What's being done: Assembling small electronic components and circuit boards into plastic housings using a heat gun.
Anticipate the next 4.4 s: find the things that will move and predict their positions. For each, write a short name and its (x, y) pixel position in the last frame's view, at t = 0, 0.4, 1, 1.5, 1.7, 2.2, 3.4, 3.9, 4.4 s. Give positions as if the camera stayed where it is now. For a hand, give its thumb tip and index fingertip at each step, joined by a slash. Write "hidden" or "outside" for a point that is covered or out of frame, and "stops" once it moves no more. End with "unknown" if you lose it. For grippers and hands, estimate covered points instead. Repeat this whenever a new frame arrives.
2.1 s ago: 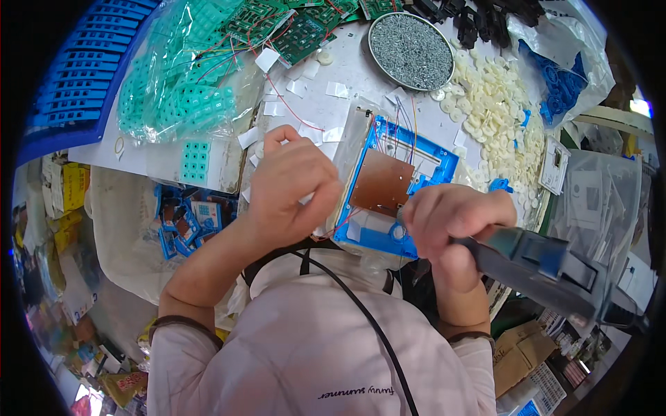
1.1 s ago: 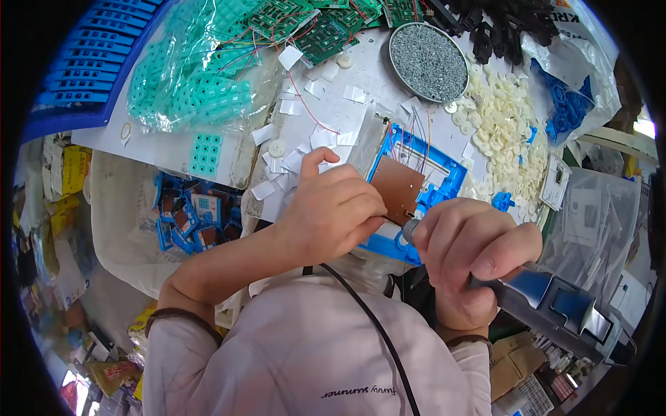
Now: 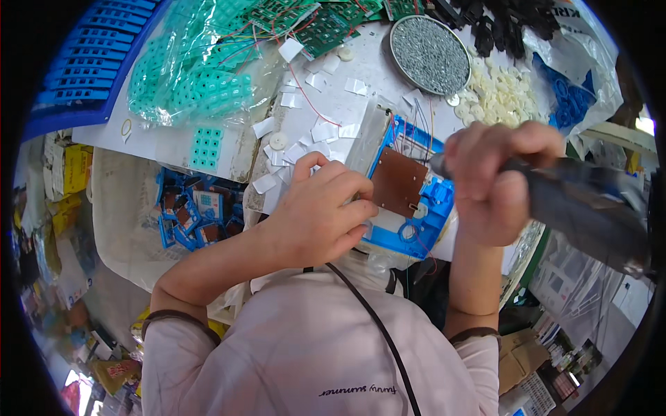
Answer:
grey electric screwdriver: (567, 203) (601, 183) stops
copper coil with red leads: (368, 213) (368, 218) (379, 227) (374, 223) (375, 219) (371, 221) (369, 226) (379, 230) (390, 227)
left hand: (355, 228)/(366, 219) (358, 228)/(367, 225) (361, 226)/(357, 225) (364, 225)/(359, 233) (365, 223)/(359, 232) (363, 225)/(353, 228) (357, 230)/(355, 232) (373, 233)/(372, 229) (383, 234)/(378, 231)
right hand: (502, 181)/(512, 123) (590, 232)/(627, 213) (388, 235)/(400, 231) (378, 235)/(387, 235) (378, 236)/(386, 235) (376, 236)/(385, 234) (375, 237)/(384, 234) (385, 241)/(393, 229) (393, 235)/(399, 227)

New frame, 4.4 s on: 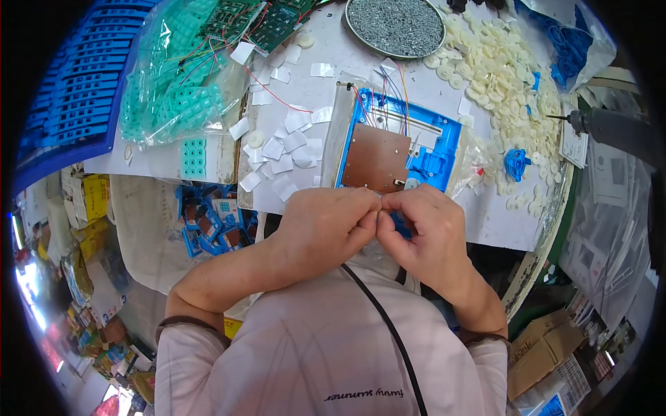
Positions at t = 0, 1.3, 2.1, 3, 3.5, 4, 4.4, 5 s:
copper coil with red leads: (379, 209) (378, 204) (380, 200) (378, 194) (380, 201) (364, 196) stops
white backing paper square: hidden hidden hidden hidden (376, 199) (372, 196) (369, 194) (364, 191)
left hand: (372, 217)/(367, 214) (370, 210)/(369, 206) (366, 209)/(371, 203) (368, 198)/(366, 192) (357, 208)/(362, 201) (346, 219)/(345, 213) (350, 218)/(351, 211) (351, 216)/(349, 212)
right hand: (385, 217)/(389, 207) (386, 217)/(389, 201) (385, 205)/(388, 198) (389, 204)/(388, 197) (394, 217)/(393, 202) (376, 237)/(373, 210) (377, 234)/(376, 206) (374, 232)/(376, 200)

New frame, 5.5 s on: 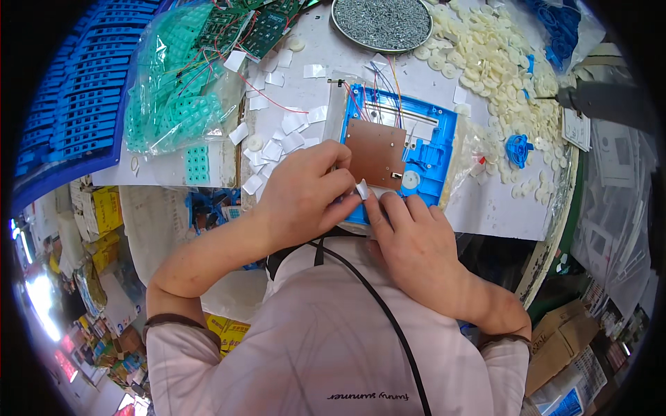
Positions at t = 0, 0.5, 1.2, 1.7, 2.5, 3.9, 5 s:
white backing paper square: (362, 189) (321, 168) hidden hidden hidden hidden hidden
left hand: (349, 197)/(344, 188) (326, 190)/(316, 175) (322, 168)/(319, 177) (331, 161)/(328, 170) (345, 157)/(343, 164) (321, 142)/(330, 162) (330, 143)/(342, 162)
right hand: (382, 233)/(372, 196) (387, 236)/(372, 195) (377, 232)/(360, 188) (373, 230)/(356, 188) (382, 235)/(359, 199) (379, 217)/(363, 192) (386, 220)/(364, 189)

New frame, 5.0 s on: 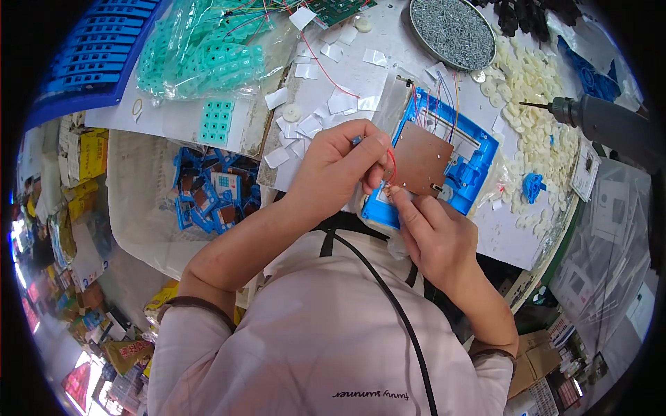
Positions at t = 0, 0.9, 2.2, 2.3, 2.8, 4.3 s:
left hand: (380, 135)/(385, 158) (387, 143)/(392, 165) (367, 219)/(391, 201) (362, 226)/(391, 200) (353, 222)/(387, 198) (393, 261)/(429, 244)
right hand: (407, 224)/(397, 190) (415, 238)/(394, 196) (443, 230)/(441, 213) (434, 239)/(430, 223) (447, 233)/(447, 219) (433, 245)/(443, 242)

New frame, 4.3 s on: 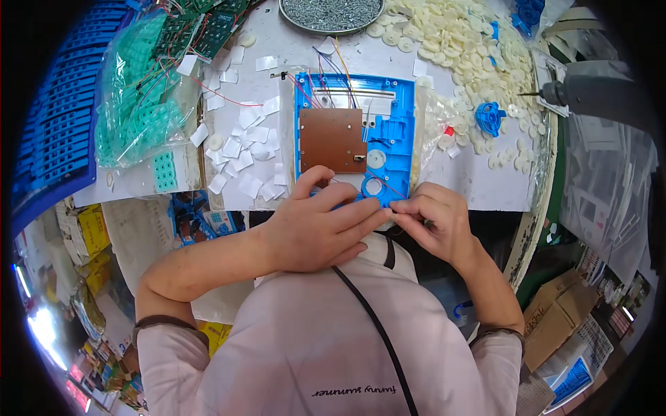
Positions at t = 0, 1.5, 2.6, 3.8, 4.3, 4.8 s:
bunch of orange, blue and purple wires: (335, 78) (350, 102) (350, 133) (349, 128) (349, 128) (333, 109)
left hand: (355, 245)/(382, 217) (328, 171)/(340, 146) (326, 165)/(354, 136) (310, 46)/(288, 53) (314, 92)/(298, 82) (310, 87)/(305, 77)
right hand: (394, 216)/(401, 210) (359, 104)/(360, 100) (397, 131)/(390, 123) (377, 100)/(368, 89) (348, 69)/(327, 63) (366, 94)/(373, 88)

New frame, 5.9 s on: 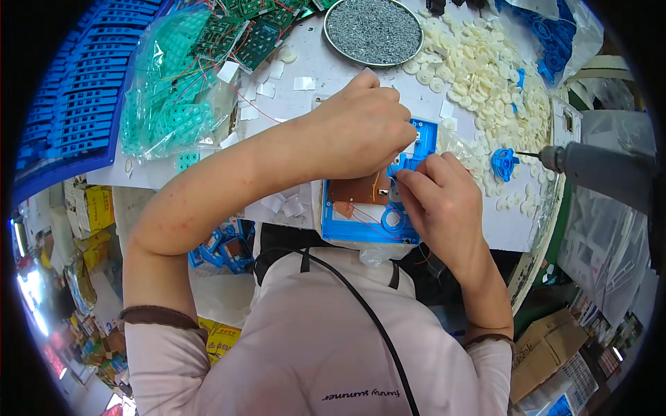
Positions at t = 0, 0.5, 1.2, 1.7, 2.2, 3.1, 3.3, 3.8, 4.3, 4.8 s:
grey electric screwdriver: (606, 173) (606, 173) (606, 173) (606, 173) (606, 173) (606, 173) (606, 173) (606, 173) (606, 173) (608, 100)
bunch of orange, blue and purple wires: (381, 179) (385, 174) (390, 167) (393, 170) (394, 172) hidden hidden (363, 150) (377, 161) (377, 161)
left hand: (392, 150)/(390, 144) (374, 165)/(379, 156) (386, 148)/(383, 132) (383, 144)/(388, 140) (384, 142)/(386, 138) (387, 144)/(390, 131) (362, 163)/(374, 148) (331, 186)/(344, 164) (264, 77)/(256, 76) (382, 40)/(375, 31)
right hand: (406, 189)/(408, 180) (415, 185)/(419, 177) (404, 160)/(410, 156) (405, 161)/(411, 157) (410, 188)/(405, 168) (405, 189)/(398, 154) (404, 199)/(398, 166) (406, 198)/(397, 168) (474, 172)/(477, 149) (564, 84)/(549, 22)

